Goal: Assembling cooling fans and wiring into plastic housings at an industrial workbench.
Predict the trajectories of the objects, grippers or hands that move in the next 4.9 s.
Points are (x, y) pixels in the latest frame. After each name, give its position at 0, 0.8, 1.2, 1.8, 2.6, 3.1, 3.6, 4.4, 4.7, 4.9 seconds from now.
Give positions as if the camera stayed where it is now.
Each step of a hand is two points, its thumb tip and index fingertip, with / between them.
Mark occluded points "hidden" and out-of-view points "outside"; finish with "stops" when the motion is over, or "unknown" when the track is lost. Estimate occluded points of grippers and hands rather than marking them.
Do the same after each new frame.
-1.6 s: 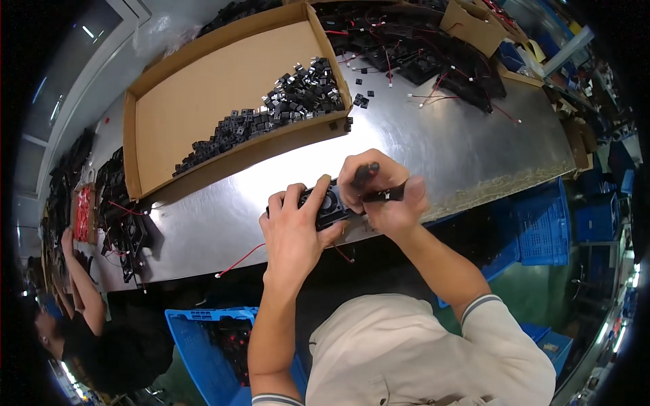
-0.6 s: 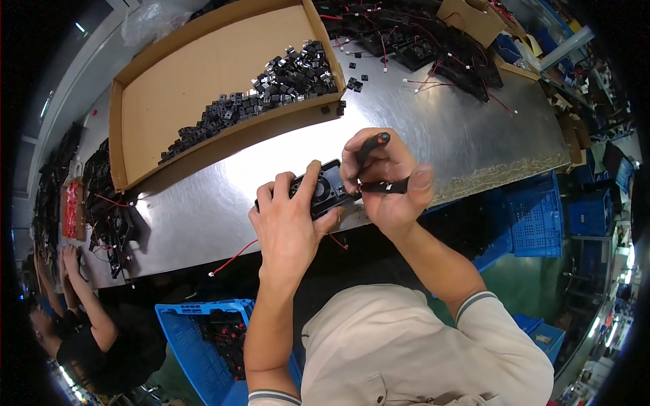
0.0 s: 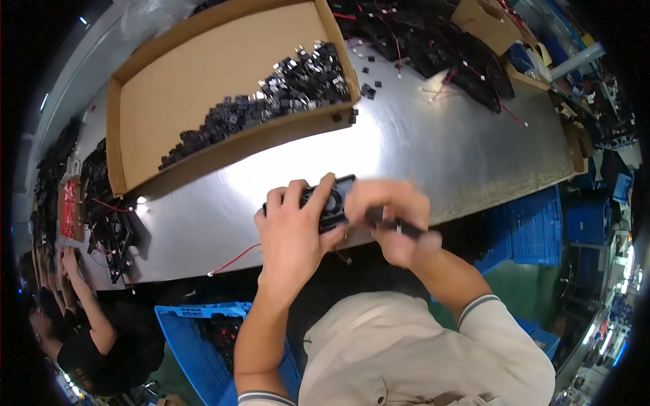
black-handled cutting pliers: (388, 220) (409, 175) (385, 207) (375, 210) (373, 201) (380, 225) (423, 186) (392, 198) (402, 214) (411, 228)
black fan housing with red wires: (317, 205) (325, 202) (326, 212) (326, 212) (323, 210) (328, 194) (330, 207) (330, 207) (327, 203) (327, 202)
left hand: (331, 226)/(328, 177) (339, 230)/(336, 179) (345, 234)/(327, 185) (346, 233)/(329, 185) (339, 233)/(338, 181) (336, 226)/(357, 180) (344, 232)/(336, 181) (342, 225)/(337, 177) (342, 224)/(330, 176) (345, 223)/(331, 176)
right hand: (400, 236)/(353, 217) (492, 157)/(361, 149) (453, 204)/(345, 166) (429, 216)/(342, 167) (439, 194)/(346, 195) (410, 229)/(352, 250) (510, 167)/(399, 125) (451, 180)/(355, 148) (462, 217)/(368, 178) (479, 266)/(400, 198)

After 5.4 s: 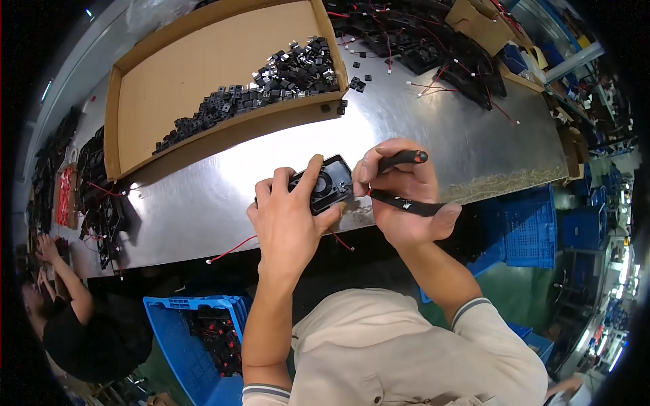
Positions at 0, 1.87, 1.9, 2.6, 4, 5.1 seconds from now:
black-handled cutting pliers: (394, 189) (429, 128) (429, 128) (455, 144) stops
black fan housing with red wires: (313, 187) (180, 226) (160, 223) hidden hidden hidden
black fan housing with red wires: hidden hidden hidden hidden (311, 191) (235, 207)
left hand: (332, 210)/(317, 161) (202, 243)/(187, 195) (179, 241)/(163, 193) (333, 121)/(362, 101) (318, 203)/(306, 160) (268, 215)/(218, 178)
right hand: (481, 214)/(379, 146) (429, 168)/(441, 129) (429, 168)/(440, 130) (390, 182)/(395, 156) (377, 198)/(373, 176) (291, 237)/(277, 213)

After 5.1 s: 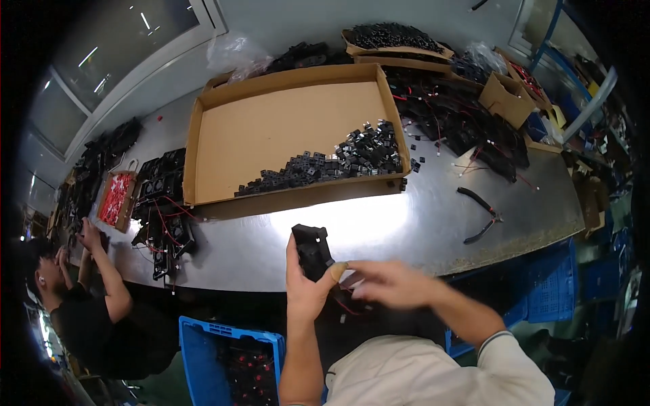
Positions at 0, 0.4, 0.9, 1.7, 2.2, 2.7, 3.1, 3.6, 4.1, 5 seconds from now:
black fan housing with red wires: (315, 256) (330, 273) (329, 270) (360, 276) (380, 265) (378, 255) stops
small black socket with metal tabs: hidden hidden (351, 216) (368, 262) (399, 255) hidden hidden hidden hidden hidden
left hand: (344, 265)/(300, 229) (355, 294)/(314, 246) (326, 285)/(326, 236) (354, 283)/(353, 248) (392, 284)/(382, 245) (384, 276)/(389, 235) (379, 276)/(382, 232) (380, 277)/(384, 232) (379, 277)/(384, 231) (378, 282)/(384, 236)
right hand: (360, 284)/(347, 264) (341, 141)/(338, 133) (353, 209)/(354, 201) (377, 268)/(370, 253) (401, 265)/(402, 251) (405, 255)/(404, 248) (402, 255)/(403, 250) (414, 241)/(410, 234) (404, 257)/(404, 251) (404, 228)/(402, 221)

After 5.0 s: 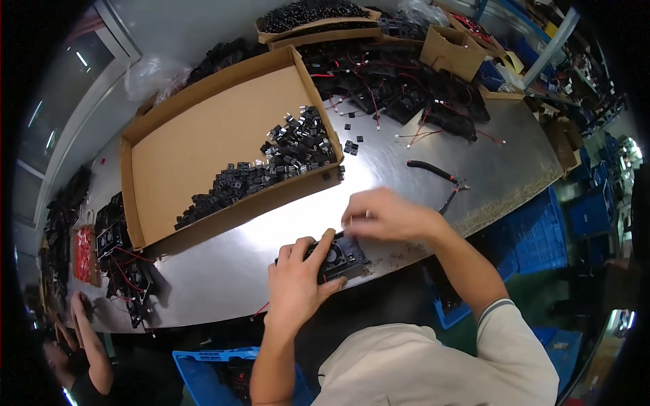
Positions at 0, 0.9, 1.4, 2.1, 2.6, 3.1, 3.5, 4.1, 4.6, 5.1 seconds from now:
black-handled cutting pliers: (447, 183) (447, 183) (447, 183) (447, 183) (447, 183) (447, 183) (447, 183) (447, 183) (447, 183) (435, 202)
right hand: (353, 221)/(350, 213) (357, 207)/(351, 191) (363, 254)/(359, 247) (361, 255)/(359, 247) (362, 253)/(359, 247) (359, 253)/(362, 246) (361, 206)/(357, 194) (360, 259)/(358, 248) (365, 265)/(362, 252) (424, 223)/(424, 179)

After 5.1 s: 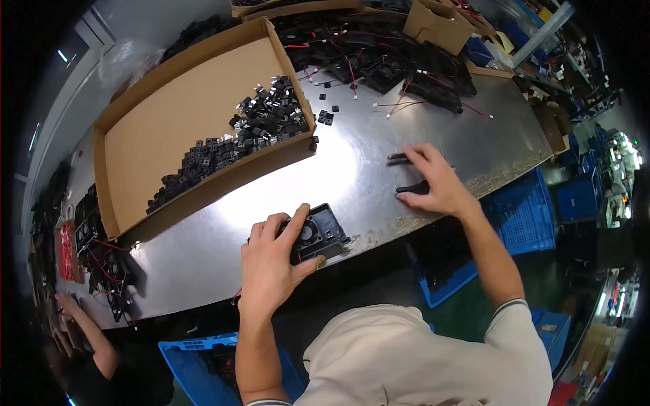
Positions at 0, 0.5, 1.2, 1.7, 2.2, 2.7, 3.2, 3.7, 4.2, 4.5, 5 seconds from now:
black-handled cutting pliers: (416, 175) (355, 203) (350, 236) (349, 226) (348, 230) (353, 229) (321, 263) (362, 197) (335, 221) (324, 227) (319, 211)
black fan housing with red wires: (306, 234) (307, 232) (304, 232) (305, 231) (305, 232) (306, 231) (308, 215) (308, 227) (308, 232) (309, 232) (300, 229)
left hand: (314, 261)/(303, 207) (318, 258)/(307, 206) (315, 259)/(305, 209) (317, 259)/(304, 206) (316, 258)/(302, 208) (317, 258)/(302, 207) (299, 245)/(334, 204) (319, 257)/(307, 204) (321, 255)/(302, 205) (321, 256)/(303, 206) (308, 250)/(307, 196)
right hand: (405, 198)/(404, 151) (425, 140)/(330, 171) (396, 221)/(325, 230) (410, 195)/(326, 199) (407, 202)/(326, 200) (406, 215)/(328, 214) (350, 280)/(313, 286) (430, 151)/(331, 177) (390, 199)/(309, 193) (361, 228)/(301, 200) (363, 196)/(314, 230)

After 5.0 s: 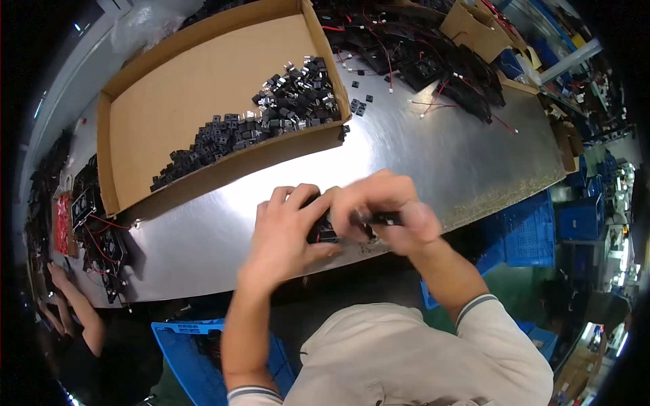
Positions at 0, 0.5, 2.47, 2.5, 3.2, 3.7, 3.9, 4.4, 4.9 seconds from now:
black-handled cutting pliers: (374, 220) (385, 250) (426, 248) (425, 248) (405, 244) (380, 202) (434, 157) (454, 174) (456, 153)
black fan housing with red wires: (321, 223) (326, 195) (330, 225) (330, 225) (331, 228) (336, 225) (332, 232) (331, 231) (242, 261)
left hand: (326, 245)/(332, 189) (329, 233)/(358, 184) (337, 253)/(326, 199) (337, 253)/(326, 198) (340, 254)/(330, 200) (338, 254)/(335, 201) (339, 255)/(333, 203) (339, 257)/(331, 205) (257, 283)/(239, 233)
right hand: (427, 212)/(347, 232) (428, 241)/(353, 262) (504, 263)/(410, 218) (502, 263)/(407, 217) (451, 244)/(383, 213) (434, 160)/(358, 164) (482, 117)/(412, 110) (431, 181)/(443, 144) (426, 180)/(442, 145)

